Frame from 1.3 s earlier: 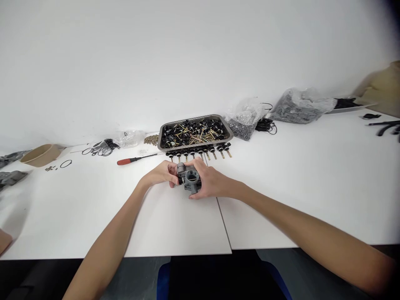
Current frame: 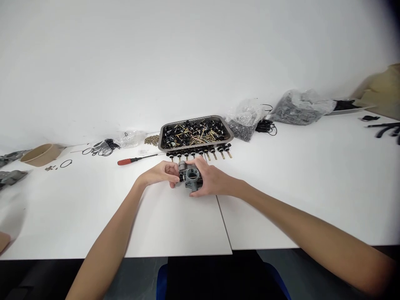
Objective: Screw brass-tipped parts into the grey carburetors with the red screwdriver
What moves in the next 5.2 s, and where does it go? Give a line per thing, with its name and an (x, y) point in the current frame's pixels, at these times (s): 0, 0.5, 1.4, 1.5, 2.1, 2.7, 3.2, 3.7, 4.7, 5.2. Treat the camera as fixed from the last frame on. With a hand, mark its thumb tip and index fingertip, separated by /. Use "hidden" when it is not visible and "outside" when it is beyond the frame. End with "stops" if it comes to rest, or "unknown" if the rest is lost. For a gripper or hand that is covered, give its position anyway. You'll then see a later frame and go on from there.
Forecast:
left hand: (180, 182)/(178, 177) (180, 181)/(177, 177) (179, 182)/(176, 177) (179, 182)/(176, 177) (179, 182)/(177, 177) (179, 182)/(177, 177) (178, 181)/(176, 177) (178, 181)/(176, 177) (174, 183)/(177, 185) (176, 183)/(177, 185)

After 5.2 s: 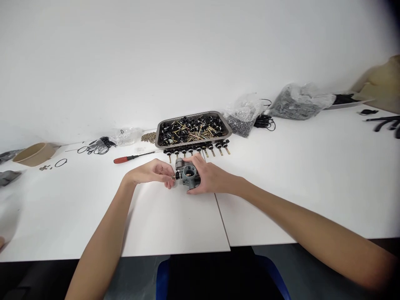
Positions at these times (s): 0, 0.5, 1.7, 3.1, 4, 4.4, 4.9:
red screwdriver: (127, 158) (127, 158) (127, 158) (135, 156) (124, 150) (118, 141) (116, 151)
left hand: (173, 180)/(175, 183) (174, 179)/(175, 181) (175, 185)/(174, 183) (134, 151)/(136, 146) (128, 156)/(125, 154) (120, 143)/(124, 145) (114, 146)/(116, 152)

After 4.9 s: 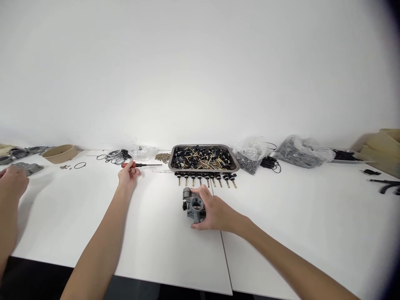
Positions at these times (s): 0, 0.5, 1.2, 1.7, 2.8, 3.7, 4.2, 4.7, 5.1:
red screwdriver: (135, 165) (139, 165) (140, 165) (141, 165) stops
left hand: (134, 160)/(134, 165) (140, 162)/(139, 166) (142, 162)/(140, 166) stops
right hand: (194, 228)/(190, 193) (196, 230)/(189, 192) (181, 162)/(181, 160) (182, 167)/(181, 166) (182, 166)/(181, 167) (183, 164)/(181, 164) (194, 196)/(192, 199) (198, 204)/(193, 207) (197, 200)/(191, 203)

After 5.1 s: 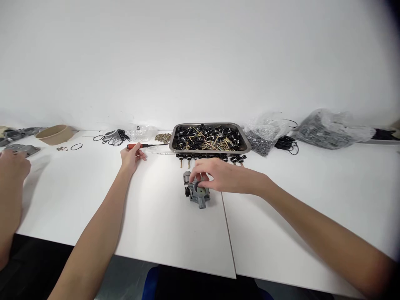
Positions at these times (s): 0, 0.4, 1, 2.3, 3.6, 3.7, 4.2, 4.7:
red screwdriver: (141, 146) (140, 146) (134, 144) (157, 143) (162, 143) (161, 143) (152, 142) (149, 143)
left hand: (141, 143)/(141, 147) (141, 143)/(140, 147) (136, 142)/(133, 143) (156, 138)/(158, 142) (165, 139)/(162, 141) (164, 139)/(162, 140) (152, 135)/(152, 142) (148, 134)/(149, 140)
right hand: (201, 184)/(193, 186) (199, 184)/(192, 186) (200, 184)/(192, 186) (190, 166)/(189, 161) (195, 167)/(198, 170) (194, 168)/(197, 170) (212, 194)/(189, 166) (204, 209)/(184, 190)

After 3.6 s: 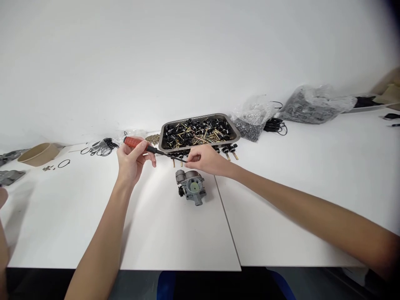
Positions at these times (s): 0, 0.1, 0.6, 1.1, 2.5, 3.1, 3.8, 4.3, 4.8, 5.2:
grey carburetor: (193, 186) (193, 186) (193, 186) (193, 188) (193, 191) (195, 191) (194, 192) (187, 196) (187, 196) (191, 199)
black-headed brass-tipped part: (181, 191) (181, 191) (181, 191) (181, 191) (183, 195) (184, 194) (183, 195) (176, 199) stops
red screwdriver: (146, 147) (145, 147) (136, 147) (133, 149) (175, 142) (184, 148) (187, 159) (180, 167) (185, 165) (189, 167)
small greenish metal disc: (194, 187) (194, 187) (194, 187) (196, 188) (197, 192) (198, 192) (197, 193) (189, 199) (189, 199) (193, 200)
left hand: (148, 143)/(146, 145) (147, 142)/(146, 144) (134, 140)/(137, 147) (131, 139)/(133, 146) (188, 139)/(183, 139) (196, 147)/(190, 146) (199, 163)/(216, 130) (191, 165)/(201, 154) (198, 159)/(201, 137) (196, 160)/(208, 132)
right hand: (186, 165)/(189, 168) (185, 166)/(188, 168) (205, 190)/(180, 166) (199, 207)/(177, 191) (201, 210)/(177, 192) (202, 210)/(178, 192) (202, 213)/(177, 190) (211, 136)/(208, 137) (198, 192)/(198, 185) (197, 191)/(196, 185)

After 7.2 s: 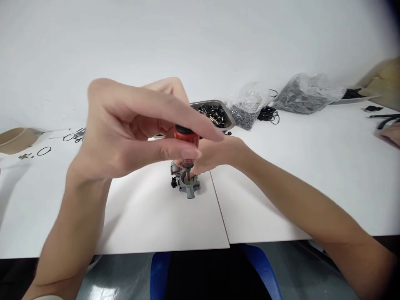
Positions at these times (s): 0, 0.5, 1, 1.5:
left hand: (199, 151)/(220, 124) (202, 152)/(220, 129) (197, 148)/(218, 118) (199, 143)/(216, 106)

